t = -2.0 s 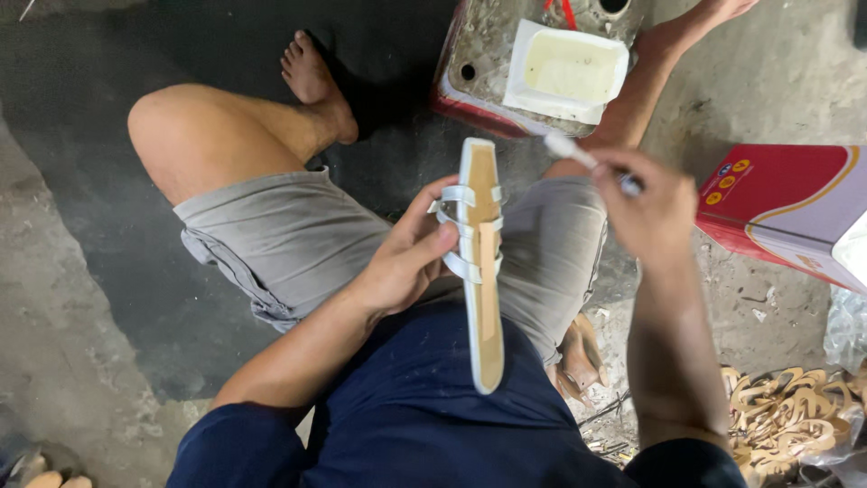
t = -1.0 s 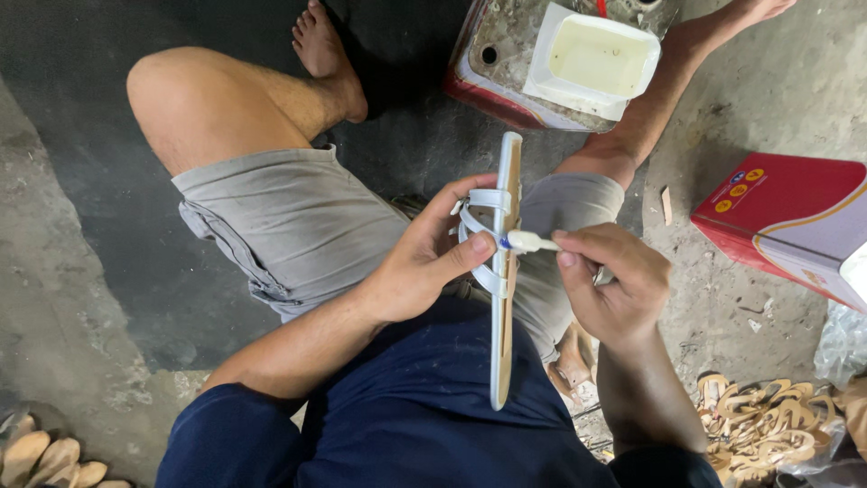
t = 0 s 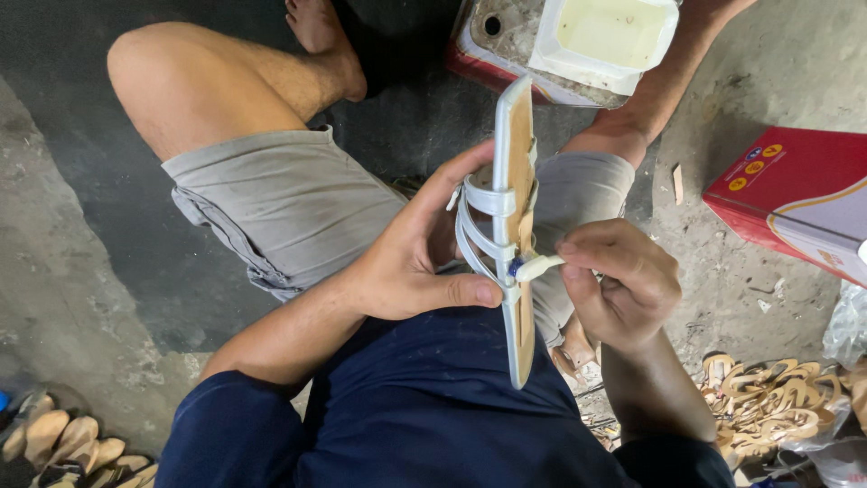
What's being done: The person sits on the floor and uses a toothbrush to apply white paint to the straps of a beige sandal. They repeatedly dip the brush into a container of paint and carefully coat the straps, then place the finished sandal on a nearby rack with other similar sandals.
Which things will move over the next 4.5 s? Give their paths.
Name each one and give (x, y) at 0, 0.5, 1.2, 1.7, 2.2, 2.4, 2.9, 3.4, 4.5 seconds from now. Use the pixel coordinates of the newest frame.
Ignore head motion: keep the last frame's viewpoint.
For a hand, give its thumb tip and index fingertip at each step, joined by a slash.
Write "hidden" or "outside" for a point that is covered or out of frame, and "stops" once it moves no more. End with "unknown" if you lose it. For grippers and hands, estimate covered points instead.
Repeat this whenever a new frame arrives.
white and blue toothbrush: (566, 260) (565, 258) (562, 270) (558, 271) (574, 306) (584, 366) (667, 144) (686, 85) (543, 246)
beige sandal with white straps: (513, 233) (512, 238) (497, 237) (500, 235) (489, 212) (497, 184) (521, 155) (467, 165) (480, 179)
left hand: (494, 299)/(491, 149) (494, 303)/(490, 155) (478, 263)/(468, 135) (476, 258)/(470, 133) (455, 207)/(455, 118) (450, 156)/(451, 103) (497, 199)/(471, 128) (482, 203)/(440, 129) (476, 177)/(467, 165)
right hand: (563, 255)/(570, 248) (564, 254)/(570, 246) (570, 266)/(572, 258) (561, 266)/(566, 258) (572, 313)/(583, 291) (558, 305)/(592, 282) (659, 157)/(666, 133) (662, 77)/(662, 67) (538, 252)/(539, 236)

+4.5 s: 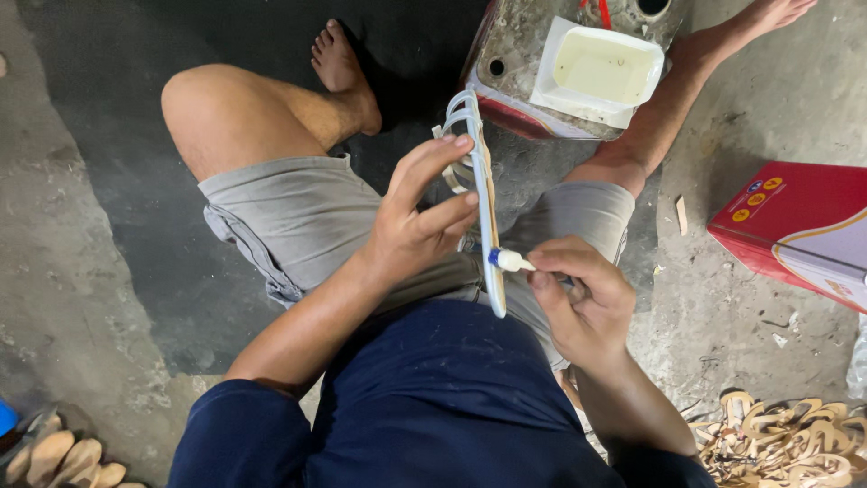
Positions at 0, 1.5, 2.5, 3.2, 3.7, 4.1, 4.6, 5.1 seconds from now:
white and blue toothbrush: (542, 268) (567, 232) (563, 259) (537, 253) (667, 123) (574, 238) (567, 252) (563, 256)
beige sandal with white straps: (484, 206) (510, 250) (505, 252) (469, 220) (483, 213) (503, 211) (514, 218) (510, 219)
left hand: (480, 204)/(471, 192) (491, 296)/(510, 199) (485, 290)/(516, 189) (434, 205)/(478, 162) (456, 200)/(474, 214) (480, 229)/(493, 240) (494, 245)/(500, 253) (493, 249)/(500, 255)
right hand: (537, 274)/(538, 259) (560, 237)/(571, 226) (563, 255)/(571, 248) (561, 237)/(557, 229) (651, 117)/(649, 103) (577, 236)/(578, 223) (568, 247)/(571, 240) (565, 256)/(566, 249)

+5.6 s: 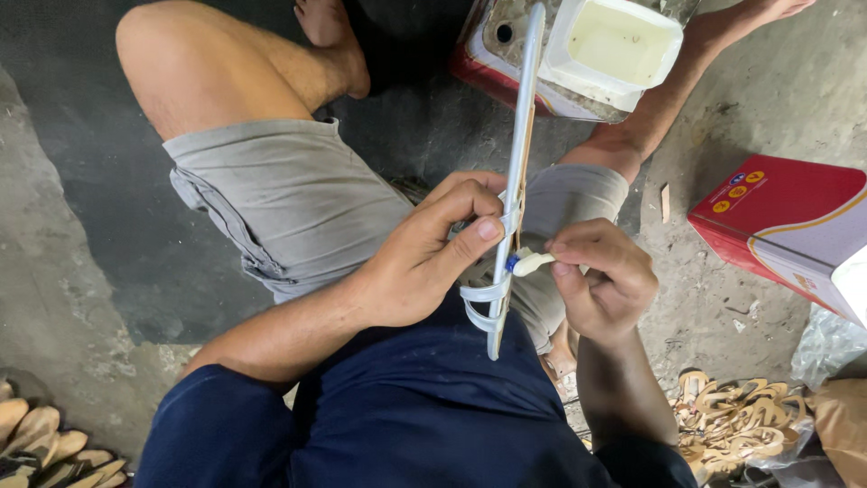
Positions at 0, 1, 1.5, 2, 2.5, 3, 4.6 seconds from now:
white and blue toothbrush: (558, 258) (555, 248) (548, 218) (682, 98) (618, 174) (563, 239) (605, 141)
beige sandal with white straps: (513, 192) (500, 177) (496, 177) (492, 176) (509, 141) (522, 151) (468, 185)
left hand: (493, 229)/(499, 233) (495, 243)/(493, 234) (460, 205)/(473, 201) (452, 166)/(482, 188) (472, 214)/(483, 184) (493, 227)/(503, 193) (532, 256)/(532, 233)
right hand: (556, 258)/(560, 250) (561, 245)/(570, 232) (559, 219)/(559, 207) (667, 91)/(667, 75) (619, 182)/(621, 168) (565, 234)/(571, 228) (588, 184)/(548, 155)

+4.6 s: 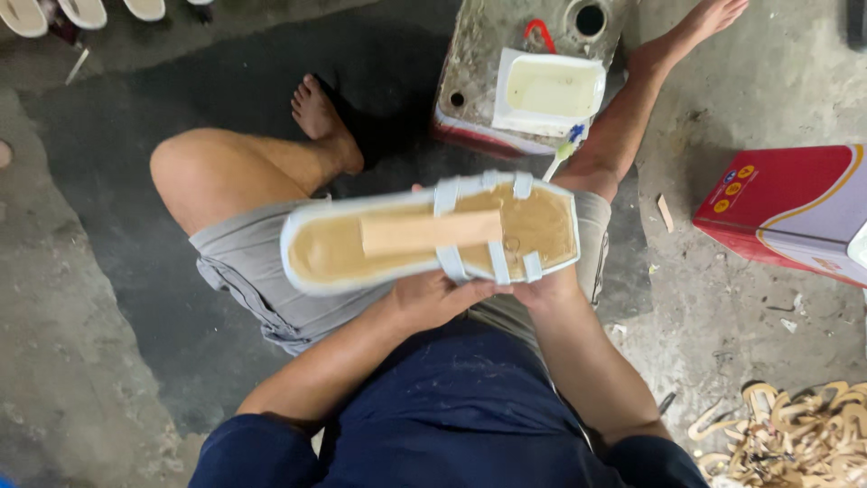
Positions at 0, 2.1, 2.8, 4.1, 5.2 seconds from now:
white and blue toothbrush: (549, 174) (646, 214) (631, 191) (608, 159) (505, 275)
beige sandal with white straps: hidden hidden outside (430, 253) (440, 221)
left hand: (496, 285)/(491, 265) outside (556, 81)/(545, 95) (452, 298)/(398, 215) (458, 286)/(450, 284)
right hand: (542, 213)/(505, 195) (614, 210)/(623, 215) (595, 197)/(603, 195) (599, 164)/(599, 152) (510, 276)/(511, 268)

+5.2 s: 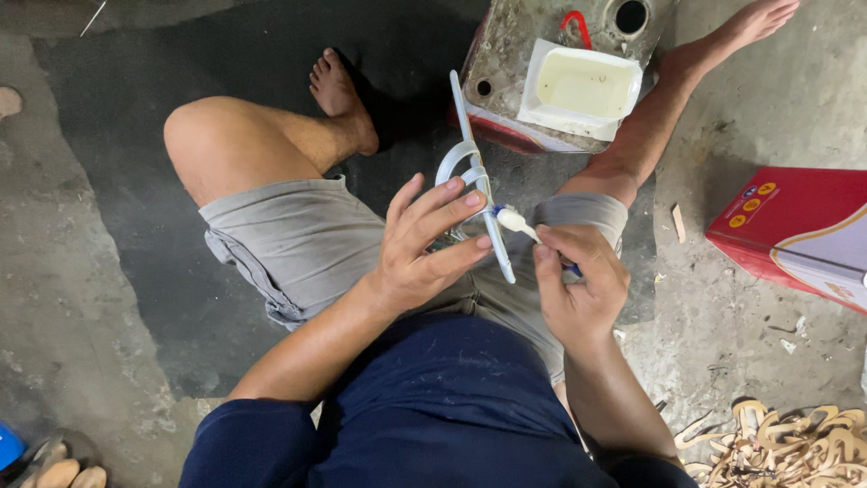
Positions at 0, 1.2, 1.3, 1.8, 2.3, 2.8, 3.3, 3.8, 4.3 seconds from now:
white and blue toothbrush: (539, 240) (555, 278) (560, 262) (551, 281) (561, 275) (554, 298) (618, 133) (665, 172) (547, 236)
beige sandal with white straps: (480, 179) (517, 252) (519, 258) (509, 256) (514, 292) (510, 313) (472, 278) (477, 270) (501, 275)
left hand: (488, 249)/(485, 242) (503, 319)/(490, 225) (505, 327)/(500, 233) (501, 327)/(489, 207) (492, 351)/(504, 212) (481, 353)/(504, 219) (428, 205)/(463, 185) (438, 202)/(467, 178) (477, 232)/(489, 177)
right hand: (544, 242)/(547, 233) (552, 276)/(554, 267) (563, 261)/(564, 250) (545, 280)/(552, 272) (557, 274)/(564, 265) (554, 297)/(558, 288) (623, 142)/(625, 126) (633, 156)/(631, 146) (547, 241)/(549, 230)

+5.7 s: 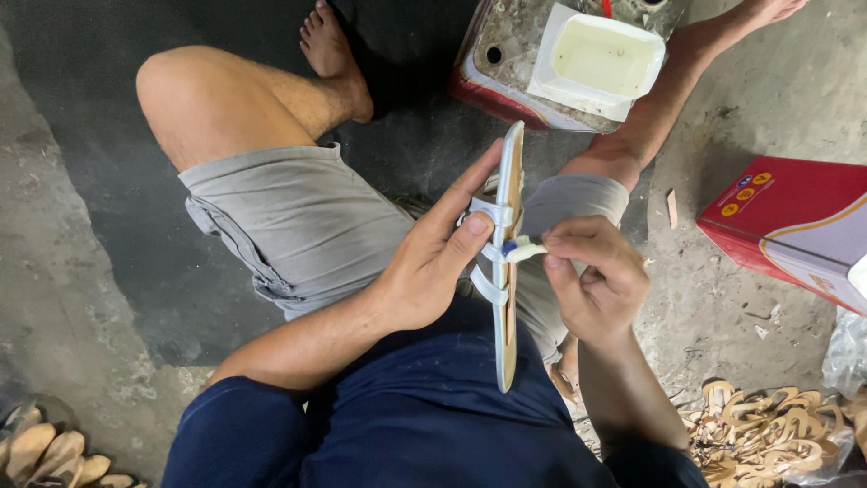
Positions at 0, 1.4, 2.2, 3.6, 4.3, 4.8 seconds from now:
white and blue toothbrush: (553, 248) (567, 202) (685, 108) (560, 264) (566, 283) (561, 277)
beige sandal with white straps: (505, 255) (481, 296) (474, 246) (499, 243) (497, 241) (493, 229)
left hand: (487, 220)/(493, 150) (451, 230)/(497, 205) (445, 226)/(459, 160) (490, 258)/(470, 143) (484, 257)/(460, 145) (488, 252)/(449, 137)
right hand: (549, 247)/(554, 241) (568, 216)/(569, 204) (662, 104)/(659, 91) (566, 264)/(564, 256) (563, 276)/(567, 269) (561, 278)/(564, 270)

